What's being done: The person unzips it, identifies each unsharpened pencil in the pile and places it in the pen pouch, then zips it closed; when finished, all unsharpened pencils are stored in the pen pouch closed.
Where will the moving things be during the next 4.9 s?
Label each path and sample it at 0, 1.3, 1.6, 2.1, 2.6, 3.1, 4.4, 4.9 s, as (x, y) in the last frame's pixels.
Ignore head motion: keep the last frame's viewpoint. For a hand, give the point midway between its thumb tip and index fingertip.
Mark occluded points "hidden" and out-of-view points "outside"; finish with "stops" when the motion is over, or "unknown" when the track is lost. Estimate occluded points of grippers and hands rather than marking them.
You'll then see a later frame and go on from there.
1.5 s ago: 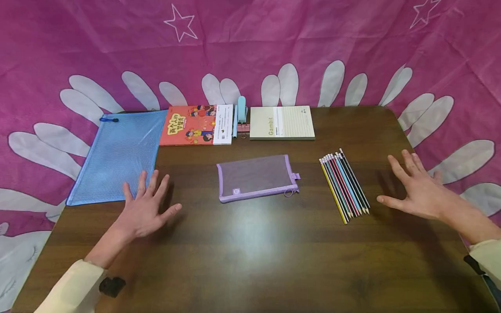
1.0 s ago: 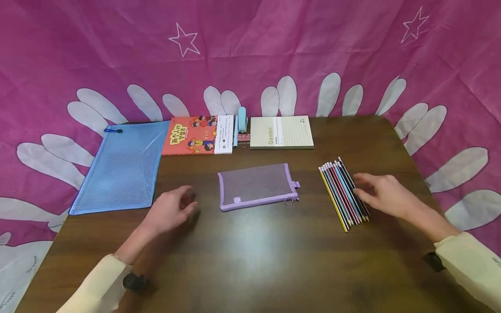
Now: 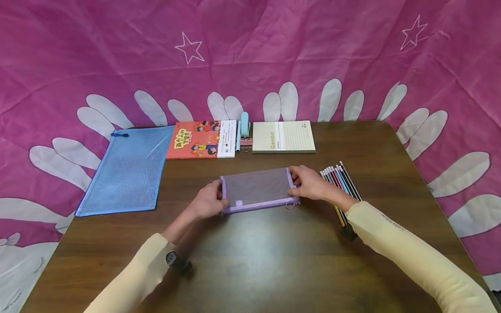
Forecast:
left hand: (223, 192) (224, 193) (243, 197) (290, 207) (289, 203) stops

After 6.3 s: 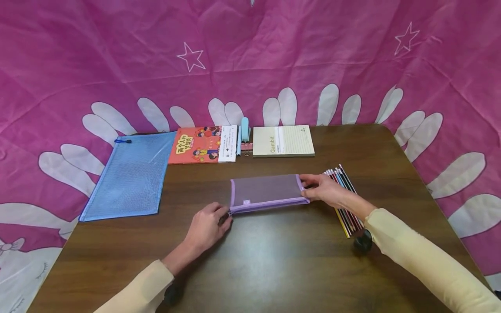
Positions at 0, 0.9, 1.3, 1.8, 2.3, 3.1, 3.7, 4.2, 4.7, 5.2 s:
yellow pencil: (337, 209) (337, 209) (337, 209) (337, 209) (337, 209) (341, 213) (338, 213) (325, 203) (310, 192) (298, 193)
left hand: (228, 216) (259, 207) (263, 210) (263, 207) (261, 203) (264, 199) (263, 199) (263, 195) (265, 195) (267, 195)
right hand: (298, 186) (298, 186) (295, 185) (304, 178) (327, 193) (323, 195) (321, 195) (315, 185) (305, 177) (295, 179)

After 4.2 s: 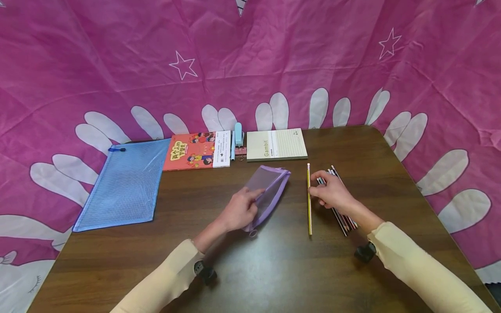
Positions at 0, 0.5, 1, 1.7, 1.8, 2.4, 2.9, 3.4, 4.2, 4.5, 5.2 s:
yellow pencil: (309, 199) (294, 190) (283, 190) (274, 194) (272, 194) (257, 189) hidden hidden hidden hidden hidden
black striped unsharpened pencil: hidden hidden (331, 205) (331, 205) (331, 205) (331, 205) (331, 205) (331, 205) (328, 207) (327, 207) (317, 200)
left hand: (257, 197) (259, 197) (262, 197) (262, 195) (262, 194) (250, 184) (253, 185) (258, 192) (260, 194) stops
right hand: (308, 186) (298, 179) (288, 181) (276, 185) (275, 184) (301, 176) (327, 190) (325, 196) (319, 196) (319, 196) (315, 190)

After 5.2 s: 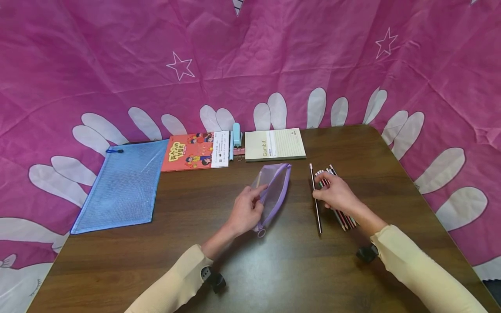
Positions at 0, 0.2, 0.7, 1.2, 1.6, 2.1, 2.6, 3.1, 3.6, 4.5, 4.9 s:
black striped unsharpened pencil: (315, 199) (312, 197) (300, 186) (285, 186) (277, 190) (274, 189) (265, 186) hidden hidden hidden hidden
right hand: (313, 189) (310, 188) (302, 179) (288, 181) (278, 188) (273, 190) (282, 184) (318, 182) (331, 193) stops

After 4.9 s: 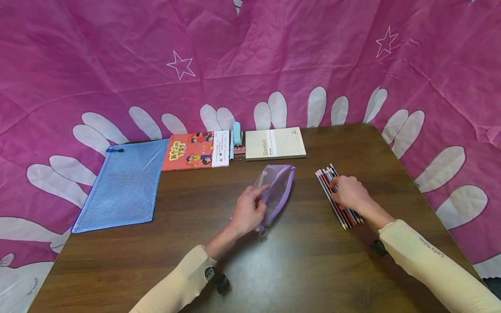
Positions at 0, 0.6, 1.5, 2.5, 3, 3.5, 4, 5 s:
black striped unsharpened pencil: hidden (333, 199) (326, 190) (294, 180) (282, 188) (275, 189) (264, 184) hidden
left hand: (263, 195) (263, 195) (264, 195) (264, 195) (265, 194) (264, 192) (256, 187) (261, 193)
right hand: (329, 191) (327, 190) (324, 183) (295, 179) (281, 189) (274, 191) (293, 183) (337, 193)

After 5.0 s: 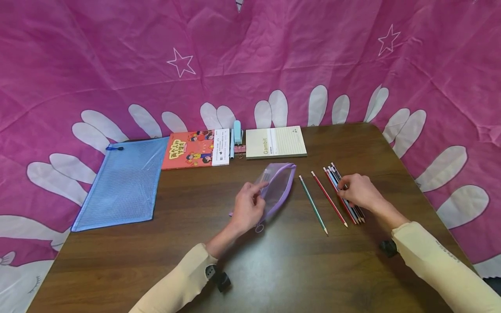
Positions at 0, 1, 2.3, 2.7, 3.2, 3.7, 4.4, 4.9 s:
red unsharpened pencil: (340, 196) (336, 196) (324, 189) (309, 182) (298, 177) (286, 184) (280, 187) (275, 189)
right hand: (337, 192) (329, 188) (320, 182) (308, 178) (298, 173) (286, 180) (278, 190) (278, 191)

